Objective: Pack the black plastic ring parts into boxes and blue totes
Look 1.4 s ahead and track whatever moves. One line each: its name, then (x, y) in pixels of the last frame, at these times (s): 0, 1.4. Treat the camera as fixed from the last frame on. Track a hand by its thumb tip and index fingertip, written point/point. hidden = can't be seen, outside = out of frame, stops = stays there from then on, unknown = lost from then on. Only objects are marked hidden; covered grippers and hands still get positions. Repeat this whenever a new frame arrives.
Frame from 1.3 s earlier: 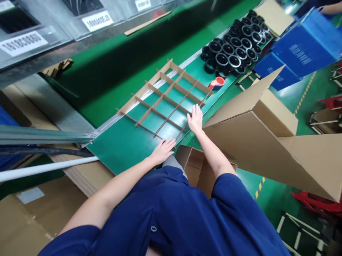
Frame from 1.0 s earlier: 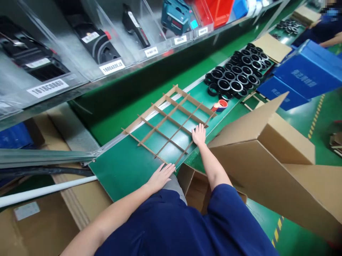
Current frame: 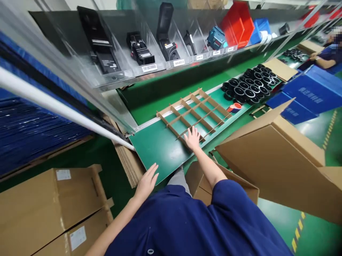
cardboard divider grid: (193, 119) (181, 134)
left hand: (157, 176)/(159, 166) (102, 220)/(108, 217)
right hand: (186, 134)/(190, 129) (156, 163)/(160, 156)

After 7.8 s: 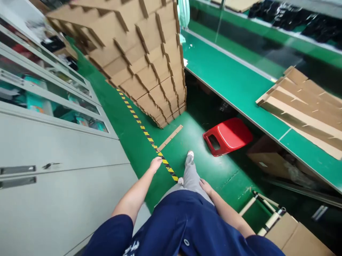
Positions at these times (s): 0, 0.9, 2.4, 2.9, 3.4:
slotted cardboard strip: (170, 138) (178, 131) (269, 120) hidden hidden
left hand: (164, 160)/(163, 159) (171, 140)/(169, 137) (234, 130)/(231, 124) (198, 136)/(196, 133) (155, 126)/(155, 128)
right hand: (201, 181)/(201, 179) (191, 165)/(190, 155) (245, 151)/(239, 153) unknown

